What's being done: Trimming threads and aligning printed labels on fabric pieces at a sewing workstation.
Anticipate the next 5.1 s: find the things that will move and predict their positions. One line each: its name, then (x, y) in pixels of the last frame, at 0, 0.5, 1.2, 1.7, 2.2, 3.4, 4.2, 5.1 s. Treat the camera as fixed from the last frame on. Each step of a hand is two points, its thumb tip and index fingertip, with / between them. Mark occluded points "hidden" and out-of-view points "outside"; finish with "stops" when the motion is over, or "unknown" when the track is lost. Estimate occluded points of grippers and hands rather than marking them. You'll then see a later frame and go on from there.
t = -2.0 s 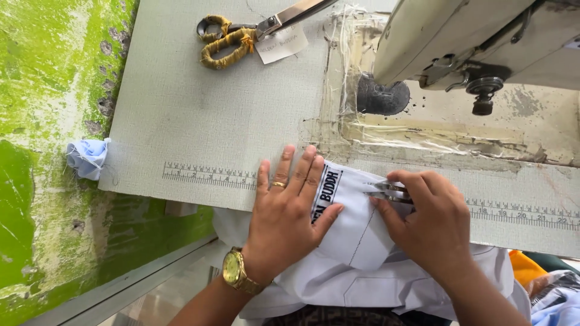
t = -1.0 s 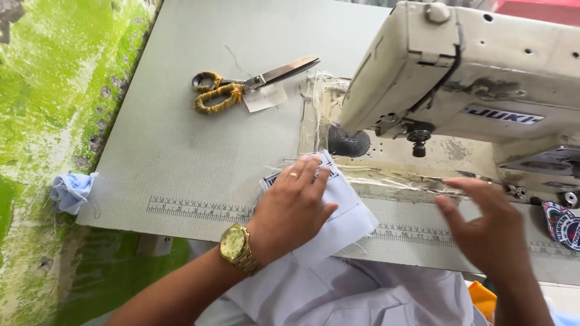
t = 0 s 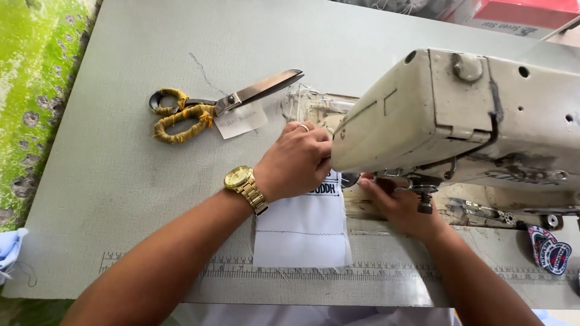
white fabric piece with black lettered label: (302, 216) (300, 213) (295, 208) (303, 206) (309, 200) (302, 195) stops
left hand: (331, 161)/(326, 163) (330, 159)/(322, 160) (328, 154)/(320, 156) (330, 136)/(320, 149) (327, 173)/(330, 141) (332, 187)/(326, 145) (333, 188)/(327, 145) (334, 188)/(326, 150)
right hand: (349, 173)/(355, 183) (350, 176)/(354, 176) (357, 190)/(361, 182) (331, 219)/(332, 207) (340, 203)/(339, 190) (342, 206)/(340, 182) stops

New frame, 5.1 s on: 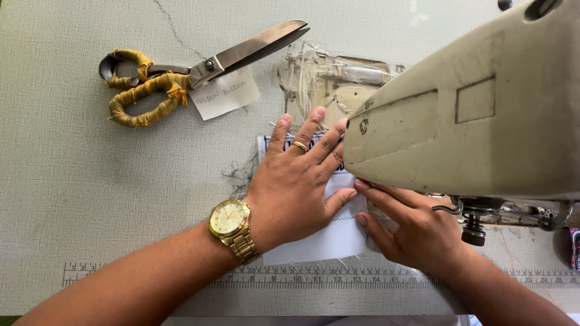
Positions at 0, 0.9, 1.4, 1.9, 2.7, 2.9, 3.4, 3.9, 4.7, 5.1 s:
left hand: (357, 194)/(348, 141) (361, 194)/(351, 141) (363, 194)/(352, 140) (364, 194)/(356, 140) (364, 191)/(356, 135) (363, 189)/(352, 133) (365, 188)/(356, 129) (364, 187)/(358, 127) (364, 190)/(356, 129) (365, 190)/(353, 133)
right hand: (361, 213)/(362, 185) (365, 212)/(364, 185) (367, 213)/(365, 186) (368, 212)/(366, 184) (368, 209)/(365, 180) (368, 208)/(366, 178) (368, 207)/(369, 177) (369, 205)/(373, 175) (369, 208)/(370, 178) (369, 208)/(367, 178)

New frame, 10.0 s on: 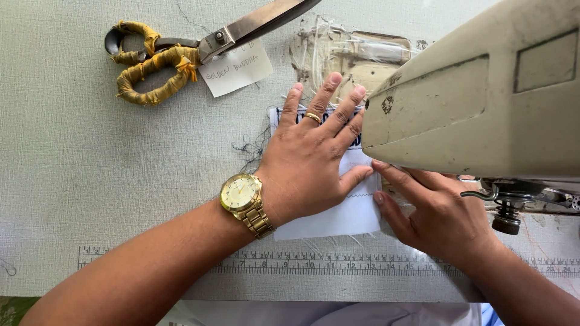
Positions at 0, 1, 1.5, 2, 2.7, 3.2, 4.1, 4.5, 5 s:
white fabric piece with black lettered label: (325, 171) (316, 138) (303, 142) (298, 160) (283, 190) (290, 196) (317, 175) (323, 98) (322, 103)
left hand: (375, 172)/(365, 112) (341, 156)/(352, 62) (360, 172)/(361, 109) (349, 196)/(353, 119) (323, 242)/(345, 174) (351, 215)/(354, 192) (332, 161)/(325, 157) (333, 142)/(338, 95) (345, 162)/(345, 133)
right hand: (381, 192)/(377, 162) (420, 256)/(413, 225) unknown

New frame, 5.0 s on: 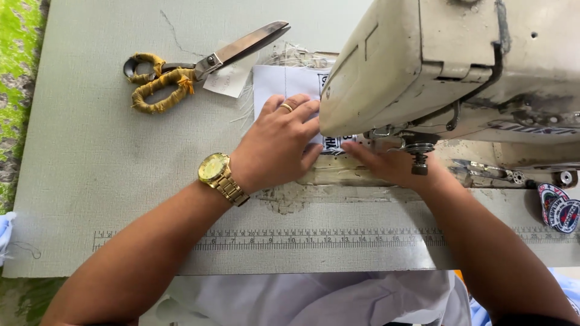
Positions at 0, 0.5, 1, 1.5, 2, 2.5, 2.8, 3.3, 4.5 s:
white fabric piece with black lettered label: (304, 110) (311, 119) (305, 117) (307, 123) (300, 106) (296, 102) stops
left hand: (322, 151)/(321, 129) (327, 113)/(326, 115) (327, 124)/(317, 123) (325, 104)/(321, 111) (312, 97)/(317, 67) (322, 135)/(327, 112) (320, 134)/(326, 96) stops
right hand: (368, 150)/(373, 130) (387, 149)/(388, 133) (378, 144)/(366, 133) (383, 141)/(359, 143) (375, 143)/(350, 145) (389, 106)/(365, 104) (391, 99)/(371, 98) (380, 128)/(372, 125) (365, 146)/(363, 144)

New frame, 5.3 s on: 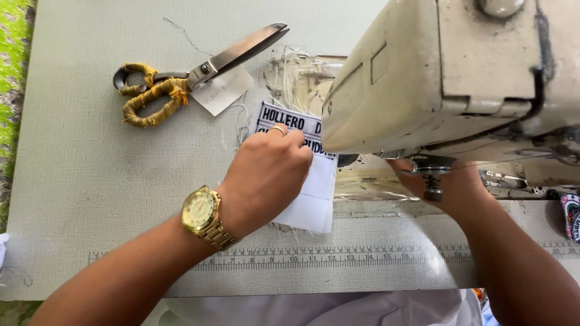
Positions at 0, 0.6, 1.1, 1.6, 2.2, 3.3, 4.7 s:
white fabric piece with black lettered label: (295, 167) (305, 192) (297, 188) (296, 189) (297, 186) (299, 183) (298, 178)
left hand: (288, 156)/(288, 177) (330, 162)/(326, 152) (337, 178)/(329, 132) (336, 177)/(325, 133) (336, 175)/(326, 130) (339, 173)/(329, 131) (338, 167)/(331, 120)
right hand: (375, 165)/(375, 162) (348, 204)/(344, 184) (344, 201)/(338, 182) (342, 202)/(337, 180) (344, 200)/(338, 179) (345, 196)/(340, 178) (345, 192)/(341, 172)

